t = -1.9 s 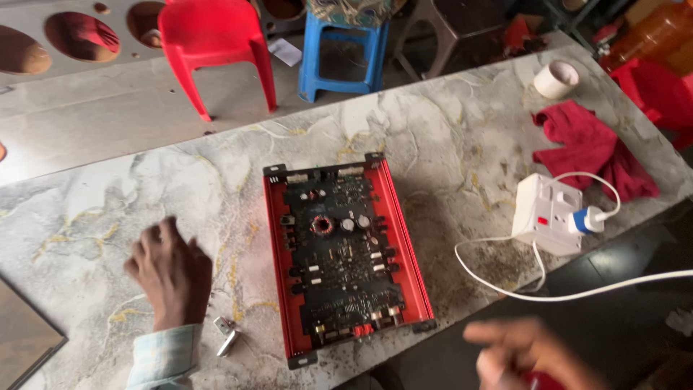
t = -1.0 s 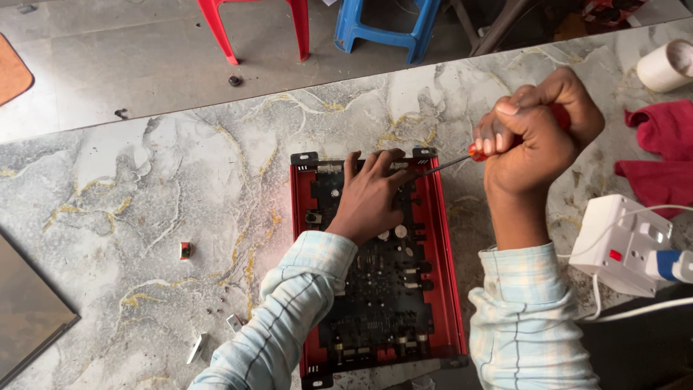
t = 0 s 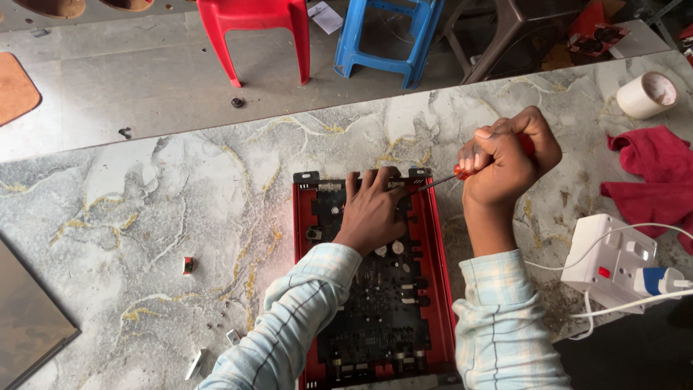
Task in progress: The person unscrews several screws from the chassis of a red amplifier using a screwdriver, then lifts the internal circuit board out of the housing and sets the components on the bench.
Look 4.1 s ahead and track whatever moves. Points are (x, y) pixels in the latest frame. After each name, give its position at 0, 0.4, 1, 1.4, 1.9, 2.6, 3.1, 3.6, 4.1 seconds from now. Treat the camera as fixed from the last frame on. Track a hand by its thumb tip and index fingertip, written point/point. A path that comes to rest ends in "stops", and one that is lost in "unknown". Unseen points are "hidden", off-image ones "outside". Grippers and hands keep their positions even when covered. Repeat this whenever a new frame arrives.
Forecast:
red-handled screwdriver: (466, 170) (466, 167) (471, 164) (474, 164) (455, 160) (468, 149) (474, 140) (489, 134) (483, 129)
left hand: (397, 226)/(408, 189) (393, 226)/(405, 190) (400, 224)/(407, 191) (400, 222)/(403, 194) (413, 195)/(411, 188) (407, 203)/(411, 181) (409, 207)/(410, 190) (408, 210)/(411, 191) (419, 201)/(413, 193)
right hand: (491, 131)/(501, 146) (492, 125)/(505, 142) (532, 106)/(510, 137) (535, 115)/(508, 142) (485, 116)/(477, 132) (523, 102)/(490, 131) (530, 108)/(489, 123) (546, 107)/(507, 124) (541, 105)/(490, 120)

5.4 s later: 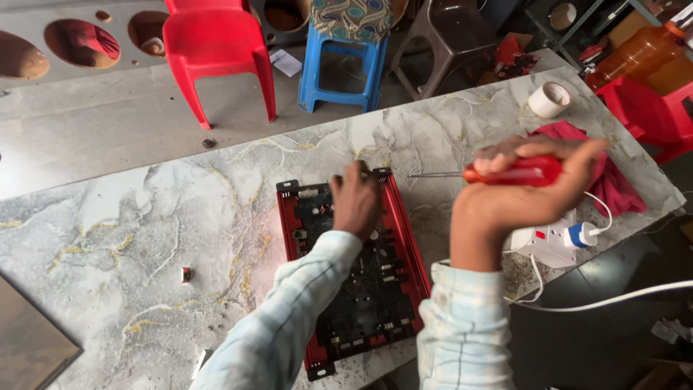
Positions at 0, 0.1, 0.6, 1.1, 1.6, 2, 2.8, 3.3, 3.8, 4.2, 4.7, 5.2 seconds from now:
red-handled screwdriver: (493, 173) (500, 194) (414, 184) (346, 171) (349, 166) (342, 163) (330, 162) (344, 154) (336, 153) (333, 135) (337, 142) (338, 158)
left hand: (370, 192)/(370, 188) (326, 187)/(333, 190) (245, 271)/(238, 274) (313, 228)/(306, 194) (311, 227)/(305, 195) (313, 211)/(303, 189) (310, 211)/(300, 193) (306, 209)/(299, 195) (309, 210)/(303, 193) stops
right hand: (608, 163)/(534, 161) (628, 191)/(544, 180) (483, 148)/(448, 167) (378, 132)/(372, 154) (384, 126)/(376, 149) (371, 114)/(364, 138) (351, 108)/(348, 131) (371, 112)/(363, 126) (356, 88)/(346, 121) (363, 94)/(343, 119) (326, 118)/(347, 103) (343, 120)/(355, 114)

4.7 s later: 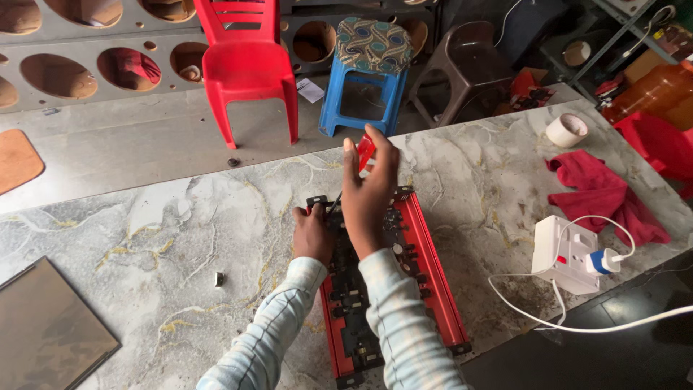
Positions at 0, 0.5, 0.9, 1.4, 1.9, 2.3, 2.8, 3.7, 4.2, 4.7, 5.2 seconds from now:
red-handled screwdriver: (361, 160) (360, 175) (351, 175) (350, 182) (355, 181) (355, 179) (350, 185) (387, 190) (384, 212) (363, 213) (333, 217)
left hand: (329, 223)/(322, 208) (328, 224)/(323, 207) (328, 221)/(323, 210) (328, 224)/(324, 212) (331, 219)/(327, 205) (330, 222)/(325, 207) (329, 224)/(322, 206) (319, 219)/(312, 211) (260, 264)/(257, 258) (339, 272)/(326, 242) (335, 248)/(326, 241)
right hand: (352, 139)/(370, 127) (365, 142)/(376, 137) (353, 146)/(361, 135) (354, 150)/(362, 134) (358, 155)/(369, 137) (360, 155)/(365, 138) (350, 154)/(359, 140) (412, 163)/(420, 139) (406, 182)/(412, 156) (373, 185)/(380, 162) (333, 206)/(336, 178)

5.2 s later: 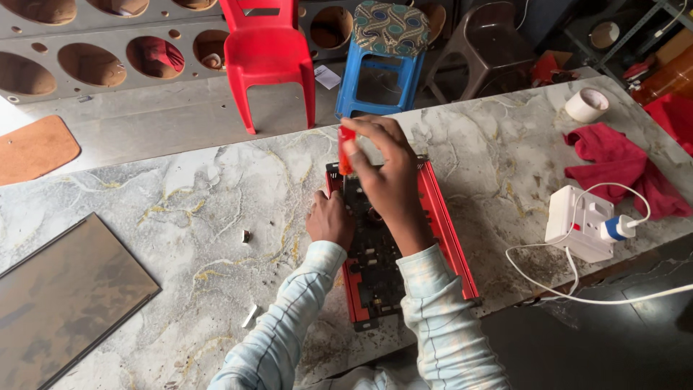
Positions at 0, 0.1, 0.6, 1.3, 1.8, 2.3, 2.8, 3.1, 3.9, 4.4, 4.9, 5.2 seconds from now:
red-handled screwdriver: (345, 157) (347, 152) (358, 160) (362, 154) (366, 158) (374, 162) (369, 173) (358, 162) (314, 226) (304, 226) stops
small greenish metal clamp: hidden hidden hidden hidden hidden hidden hidden (250, 269) (246, 246) (246, 273) stops
left hand: (347, 211)/(338, 204) (346, 208)/(337, 202) (342, 206)/(337, 203) (348, 205)/(342, 201) (347, 204)/(341, 199) (342, 201)/(335, 194) (271, 246)/(267, 241) (258, 268)/(239, 262) (257, 240)/(245, 238) (376, 284)/(374, 272) (375, 289)/(375, 272) (297, 245)/(278, 232)
right hand: (346, 148)/(349, 120) (339, 146)/(350, 123) (364, 131)/(363, 113) (362, 140)/(369, 119) (369, 143)/(374, 117) (385, 141)/(388, 121) (387, 155)/(398, 136) (358, 169)/(379, 158) (312, 274)/(306, 261) (394, 237)/(398, 236) (390, 241)/(395, 241) (389, 247)/(391, 248)

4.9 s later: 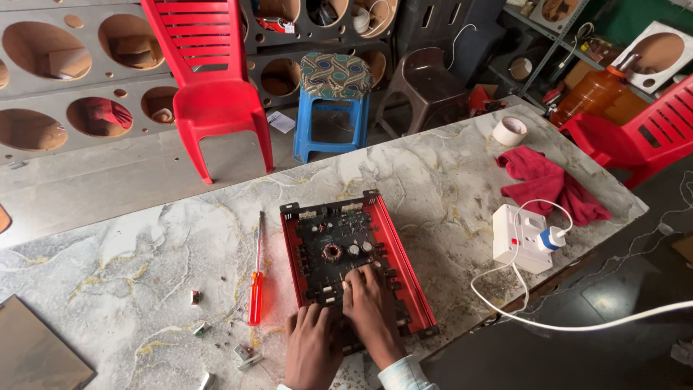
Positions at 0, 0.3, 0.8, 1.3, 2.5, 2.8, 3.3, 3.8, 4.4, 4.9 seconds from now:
red-handled screwdriver: (258, 276) (258, 276) (259, 280) (260, 277) (312, 300) (332, 326) outside outside outside outside
left hand: (335, 336)/(333, 318) (249, 301)/(228, 290) (258, 297)/(246, 297) (256, 291)/(247, 292) (328, 317)/(313, 297) (336, 324)/(342, 334) (347, 379)/(344, 349) (355, 360)/(348, 345) (360, 361)/(347, 352) (348, 350)/(342, 339)
right hand: (346, 283)/(350, 282) (343, 290)/(345, 291) (345, 295)/(347, 294) (353, 303)/(356, 301) (327, 341)/(339, 304) (348, 370)/(358, 335) outside outside outside outside

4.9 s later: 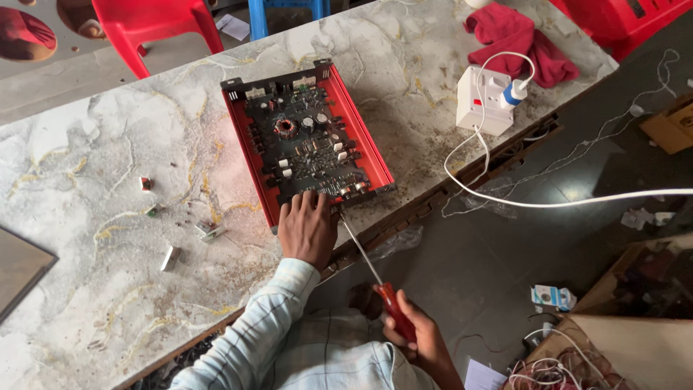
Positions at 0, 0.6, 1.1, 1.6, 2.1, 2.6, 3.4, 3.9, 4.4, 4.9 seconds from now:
red-handled screwdriver: (383, 288) (384, 293) (387, 298) (393, 284) (397, 287) (396, 284) (406, 283) (400, 292) (404, 290) (405, 297)
left hand: (327, 211)/(320, 201) (325, 206)/(318, 189) (341, 208)/(339, 198) (338, 205)/(343, 183) (342, 210)/(347, 192) (344, 205)/(350, 190) (347, 208)/(350, 189) (348, 212)/(349, 198) (355, 247)/(357, 240) (363, 241)/(356, 226)
right hand: (402, 297)/(379, 298) (397, 294)/(372, 298) (401, 296)/(376, 287) (396, 292)/(394, 290) (409, 278)/(386, 297) (401, 274)/(391, 293) (431, 281)/(412, 281) (407, 285)/(397, 293) (398, 294)/(405, 290) (409, 300)/(402, 303)

